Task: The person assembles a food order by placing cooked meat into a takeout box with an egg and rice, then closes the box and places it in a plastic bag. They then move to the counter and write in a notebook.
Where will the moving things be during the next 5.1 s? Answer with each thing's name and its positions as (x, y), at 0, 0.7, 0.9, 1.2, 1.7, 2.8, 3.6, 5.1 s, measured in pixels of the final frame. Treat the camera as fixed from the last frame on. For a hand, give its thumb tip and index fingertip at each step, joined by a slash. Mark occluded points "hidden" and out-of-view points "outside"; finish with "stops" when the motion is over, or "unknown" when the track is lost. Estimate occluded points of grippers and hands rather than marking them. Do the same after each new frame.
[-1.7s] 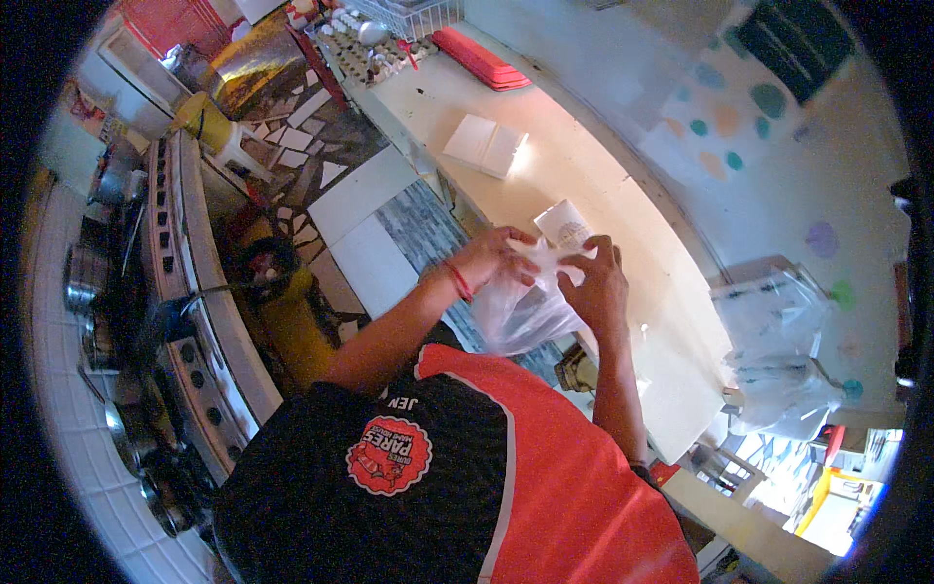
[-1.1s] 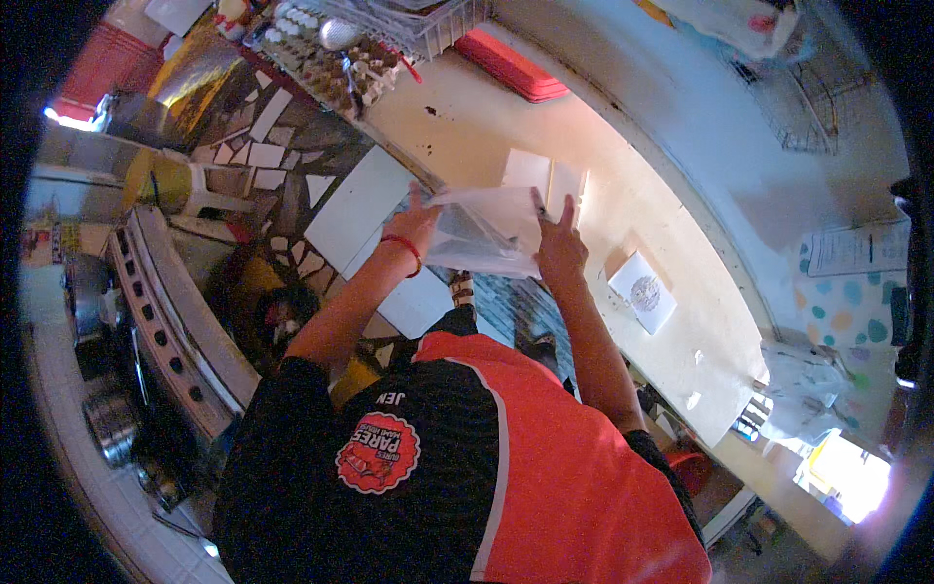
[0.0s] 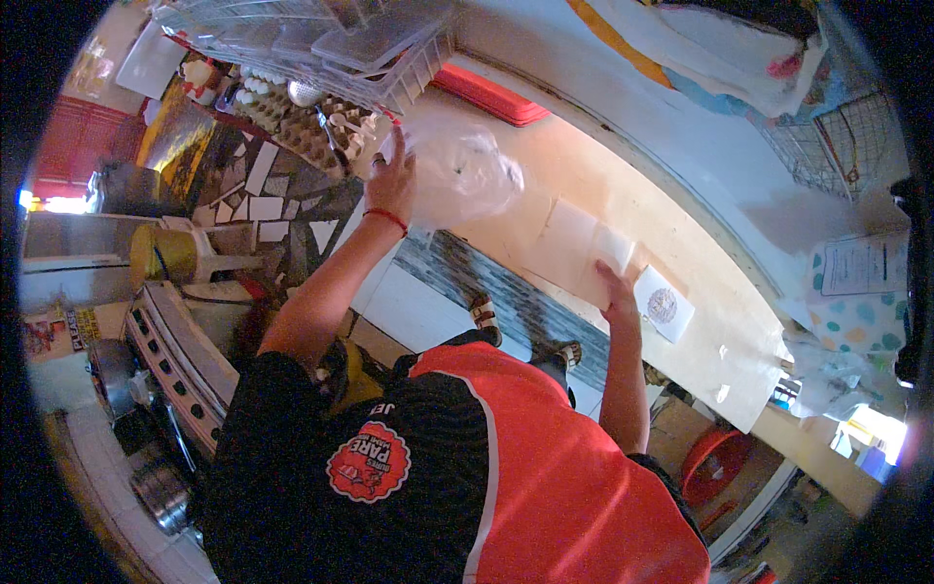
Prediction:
translucent white plastic bag: (461, 172) (510, 198) (508, 209) (523, 200) (520, 216) (562, 219) (549, 230) (543, 227)
plain white takeout box: (582, 251) (549, 219) (545, 229) (560, 225) (547, 219) (561, 208) (554, 229) (542, 223)
small white box with round logo: (663, 304) (663, 304) (663, 304) (663, 304) (663, 304) (663, 304) (652, 304) (553, 231)
left hand: (399, 170)/(406, 145) (531, 267)/(547, 229) (458, 210)/(459, 197) (492, 233)/(501, 214) (559, 247)/(583, 245) (513, 179)/(523, 151) (485, 210)/(472, 154) (482, 219)/(477, 172)
right hand: (595, 269)/(597, 256) (545, 229)/(550, 213) (552, 235)/(554, 222) (570, 236)/(566, 224) (552, 220)/(558, 216) (645, 197)/(647, 196) (661, 327)/(672, 279) (619, 261)/(628, 223)

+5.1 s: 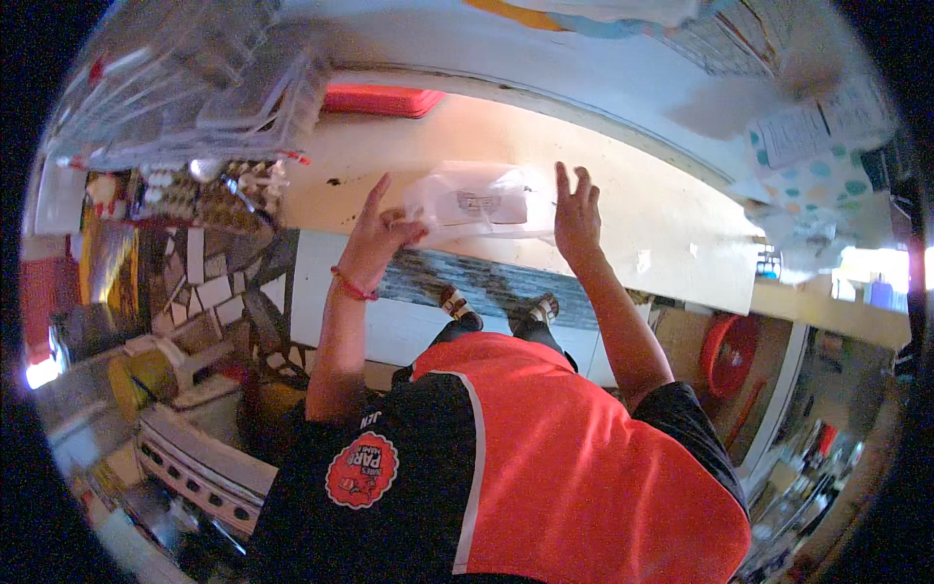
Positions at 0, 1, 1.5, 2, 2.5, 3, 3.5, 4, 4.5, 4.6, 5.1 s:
translucent white plastic bag: (479, 204) (733, 372) (789, 361) (790, 289) (803, 267) (816, 202) (828, 185) (839, 141) (838, 106) (838, 97) (815, 55)
plain white takeout box: (476, 201) (746, 381) (797, 365) (794, 290) (807, 270) (818, 201) (828, 183) (838, 140) (836, 106) (836, 98) (812, 57)
small white box with round logo: (489, 204) (758, 394) hidden hidden hidden hidden hidden (849, 139) hidden hidden hidden
left hand: (418, 221)/(396, 178) (755, 365)/(765, 326) (814, 369)/(821, 342) (830, 316)/(827, 285) (827, 256)/(824, 246) (815, 169)/(813, 166) (817, 142)/(816, 139) (806, 103)/(804, 101) (809, 90)/(808, 87) (808, 91)/(806, 88) (816, 112)/(813, 109)
right hand: (562, 207)/(558, 169) (777, 391)/(768, 380) (814, 365)/(809, 357) (827, 292)/(823, 293) (827, 252)/(826, 256) (840, 204)/(839, 208) (846, 177)/(844, 178) (855, 139)/(853, 139) (852, 99)/(848, 96) (850, 90)/(847, 86) (822, 43)/(822, 46)

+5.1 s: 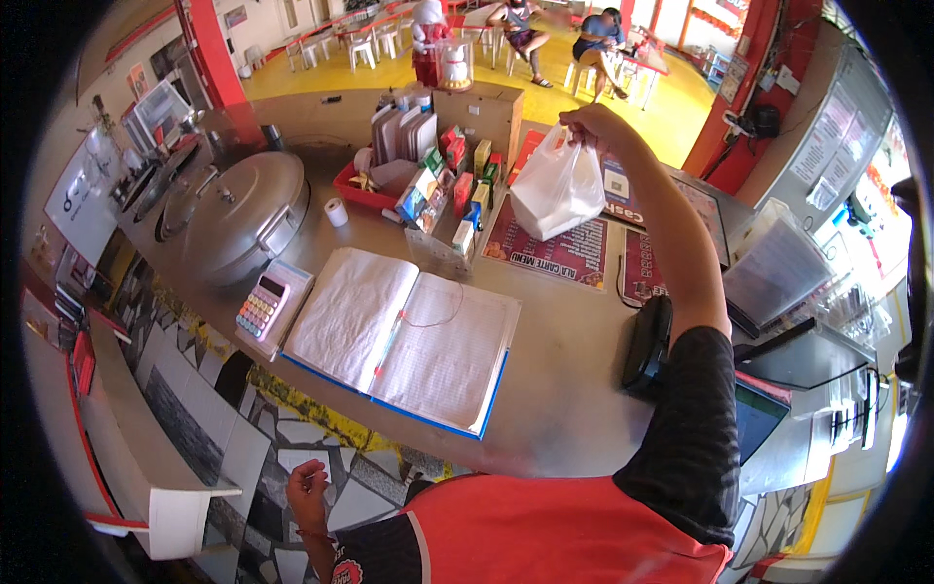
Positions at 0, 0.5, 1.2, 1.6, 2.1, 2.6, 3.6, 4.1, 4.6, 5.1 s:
left hand: (320, 472)/(316, 464) (318, 510)/(309, 501) (321, 579)/(313, 570) outside outside/(360, 583) outside/(377, 583) outside outside outside outside
right hand: (559, 115)/(564, 124) (570, 132)/(580, 123) (477, 389)/(476, 327) (515, 492)/(509, 451) (572, 511)/(568, 478) (708, 383)/(700, 372) (704, 342)/(698, 347) (701, 339)/(699, 344) (657, 347)/(650, 337) (473, 350)/(480, 326)

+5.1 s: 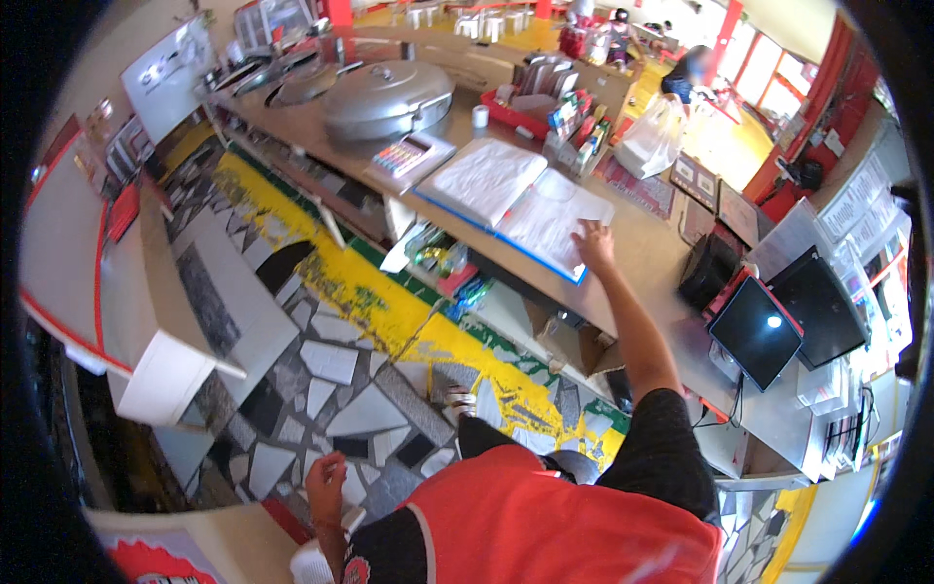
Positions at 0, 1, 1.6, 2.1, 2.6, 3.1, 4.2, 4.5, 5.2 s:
left hand: (344, 465)/(338, 456) (379, 279)/(395, 248) (358, 237)/(383, 225) (334, 213)/(360, 204) (351, 231)/(375, 218) (380, 301)/(402, 290) (346, 290)/(342, 279) (293, 301)/(298, 306) (273, 387)/(268, 379)
right hand: (571, 237)/(579, 221) (564, 208)/(587, 199) (568, 208)/(589, 205) (567, 210)/(586, 205) (565, 210)/(583, 205) (562, 210)/(581, 206) (560, 211)/(579, 206) (561, 212)/(581, 207) (515, 223)/(544, 220)

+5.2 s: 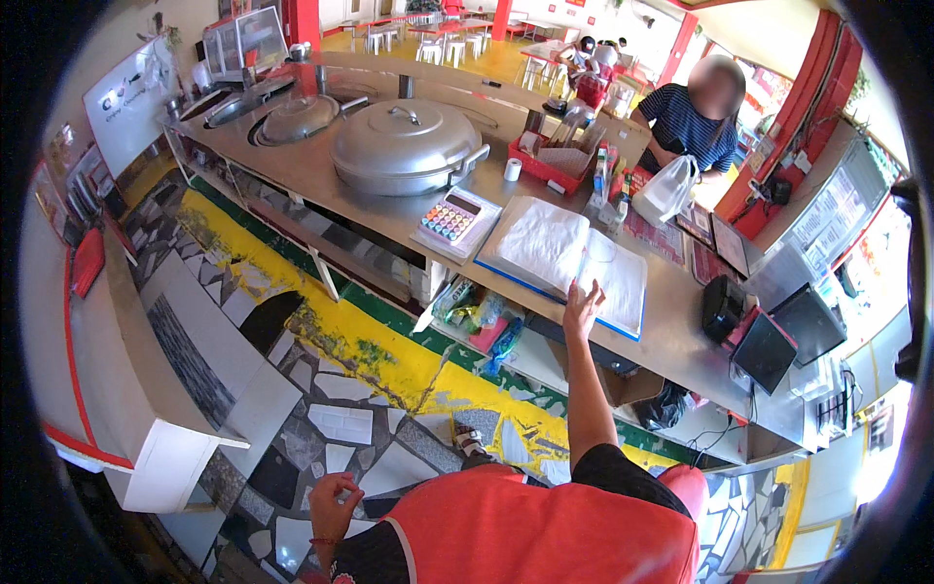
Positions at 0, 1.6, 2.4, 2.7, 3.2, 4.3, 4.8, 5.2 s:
white egg: hidden hidden hidden hidden hidden (326, 51) (267, 61) (153, 263)
left hand: (363, 495)/(353, 488) (269, 367)/(266, 359) (159, 234)/(158, 234) (170, 187)/(169, 187) (187, 148)/(187, 148) (207, 145)/(207, 136) (181, 110)/(185, 111) (155, 125)/(154, 132)
right hand: (573, 287)/(596, 281) (555, 220)/(581, 221) (288, 40)/(305, 30) (310, 32)/(322, 31) (312, 43)/(325, 44) (318, 53)/(332, 47) (261, 64)/(274, 58) (145, 258)/(161, 268)

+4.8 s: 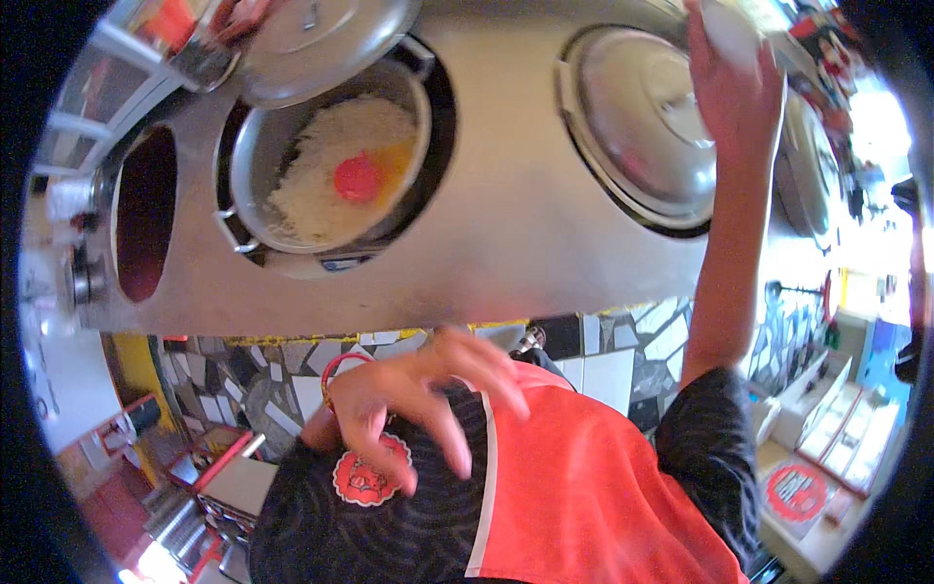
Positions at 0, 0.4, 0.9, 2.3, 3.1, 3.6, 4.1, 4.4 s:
translucent white plastic bag: (837, 137) (837, 137) (837, 137) (837, 137) (831, 124) (825, 116) (818, 112) (816, 111)
white egg: (728, 32) (713, 470) (747, 473) (876, 242) hidden hidden hidden hidden
left hand: (427, 462)/(449, 437) (762, 512)/(747, 514) (815, 476)/(812, 475) (897, 316)/(900, 310) (881, 301)/(884, 303) (851, 317)/(851, 323) (850, 312)/(849, 316) (848, 311)/(849, 313)
right hand: (719, 40)/(725, 16) (722, 479)/(716, 459) (751, 481)/(744, 463) (877, 247)/(876, 235) (833, 115)/(833, 108) (829, 124)/(826, 118) (826, 122)/(824, 119) (825, 118)/(822, 116)

